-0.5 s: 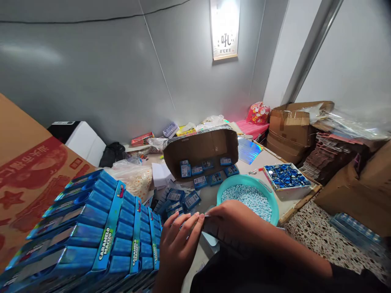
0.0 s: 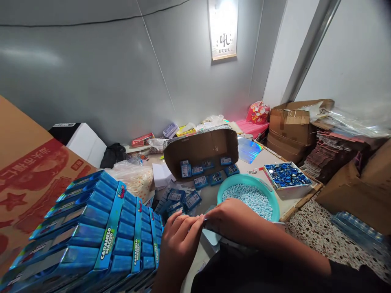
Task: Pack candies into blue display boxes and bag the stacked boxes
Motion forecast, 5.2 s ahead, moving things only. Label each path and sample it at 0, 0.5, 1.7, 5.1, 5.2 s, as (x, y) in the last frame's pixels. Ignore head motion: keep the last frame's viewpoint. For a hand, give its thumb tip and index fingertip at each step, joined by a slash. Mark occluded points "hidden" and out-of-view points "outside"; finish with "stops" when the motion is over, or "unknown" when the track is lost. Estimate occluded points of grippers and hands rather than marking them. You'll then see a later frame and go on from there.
left hand: (200, 223)/(206, 218) (198, 224)/(202, 225) (200, 225)/(204, 222) stops

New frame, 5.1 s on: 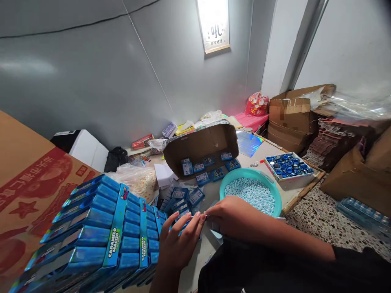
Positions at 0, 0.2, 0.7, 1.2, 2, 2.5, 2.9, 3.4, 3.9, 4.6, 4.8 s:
holographic sticker sheet: (238, 233) (237, 232) (236, 234) (229, 239) (232, 223) (234, 225) (233, 224) (249, 194) (243, 194) (233, 193) (233, 193)
holographic sticker strip: hidden hidden hidden hidden hidden hidden hidden (237, 216) (270, 178) (148, 220) (140, 225)
left hand: (197, 223)/(206, 217) (197, 221)/(205, 217) (198, 218)/(204, 212) (199, 214)/(192, 198) (201, 222)/(197, 211) (202, 224)/(198, 211) (203, 222)/(197, 210) (220, 194)/(213, 189) (239, 180)/(242, 175) (130, 236)/(140, 232) (120, 245)/(132, 241)
right hand: (214, 220)/(214, 225) (213, 218)/(213, 224) (209, 219)/(210, 225) (210, 213)/(199, 207) (208, 213)/(203, 211) (212, 217)/(205, 213) (210, 223)/(206, 217) (237, 243)/(246, 230) (291, 178)/(281, 183) (164, 208)/(166, 201) (150, 210)/(158, 206)

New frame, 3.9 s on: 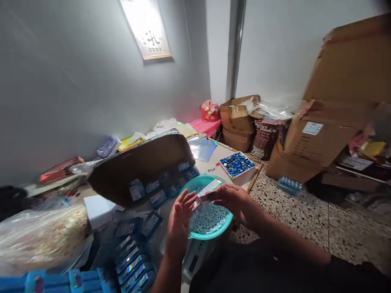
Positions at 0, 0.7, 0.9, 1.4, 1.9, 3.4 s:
holographic sticker sheet: (170, 224) (150, 233) (150, 233) (150, 233) (150, 233) hidden
holographic sticker strip: (208, 190) outside outside outside hidden outside
left hand: (177, 201)/(187, 191) outside outside outside unknown
right hand: (220, 188)/(216, 194) outside/(34, 289) outside outside outside outside

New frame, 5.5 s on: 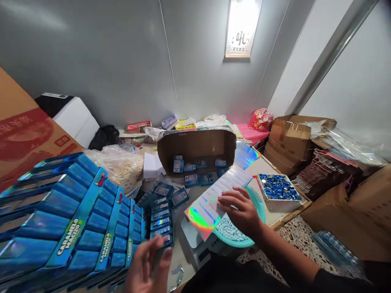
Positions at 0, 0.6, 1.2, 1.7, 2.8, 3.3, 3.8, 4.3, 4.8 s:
holographic sticker sheet: (219, 199) (236, 260) (254, 245) (252, 230) (254, 218) (253, 220) (253, 222) (250, 228) (248, 216)
holographic sticker strip: hidden hidden hidden hidden hidden hidden hidden (203, 221) (114, 243)
left hand: (171, 250)/(157, 226) (203, 237)/(205, 221) (190, 235)/(201, 225) (192, 229)/(202, 220) (192, 226)/(203, 220) (193, 226)/(201, 219) (190, 230)/(202, 224) (197, 239)/(203, 239) (72, 257)/(72, 257)
right hand: (225, 204)/(218, 208) (209, 228)/(198, 221) (208, 228)/(200, 227) (207, 229)/(204, 231) (208, 223)/(204, 227) (208, 227)/(205, 230) (207, 226)/(204, 230) (214, 210)/(207, 215) (231, 198)/(226, 194)

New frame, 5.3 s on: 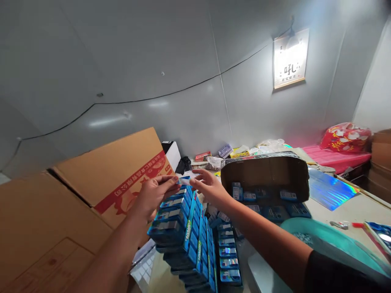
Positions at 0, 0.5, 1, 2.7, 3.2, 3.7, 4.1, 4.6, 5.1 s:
holographic sticker sheet: hidden hidden hidden (335, 257) (268, 225) (236, 238) (285, 252) (225, 244) (229, 251)
right hand: (188, 180)/(190, 172) (185, 180)/(186, 180) (186, 181)/(189, 177) (357, 258)/(342, 255) (278, 254)/(268, 258) (245, 221)/(242, 222) (265, 196)/(257, 216) (272, 228)/(255, 205) (238, 219)/(236, 236)

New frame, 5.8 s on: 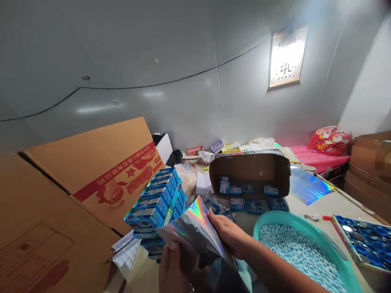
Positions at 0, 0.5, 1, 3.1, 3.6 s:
holographic sticker sheet: (199, 244) (211, 252) (204, 223) (213, 226) (209, 226)
left hand: (177, 239)/(182, 237) (197, 224)/(204, 232) (194, 211)/(196, 208) unknown
right hand: (206, 210)/(200, 232) (209, 234)/(214, 204) (226, 239)/(223, 210) (220, 225)/(227, 238) (246, 236)/(254, 246)

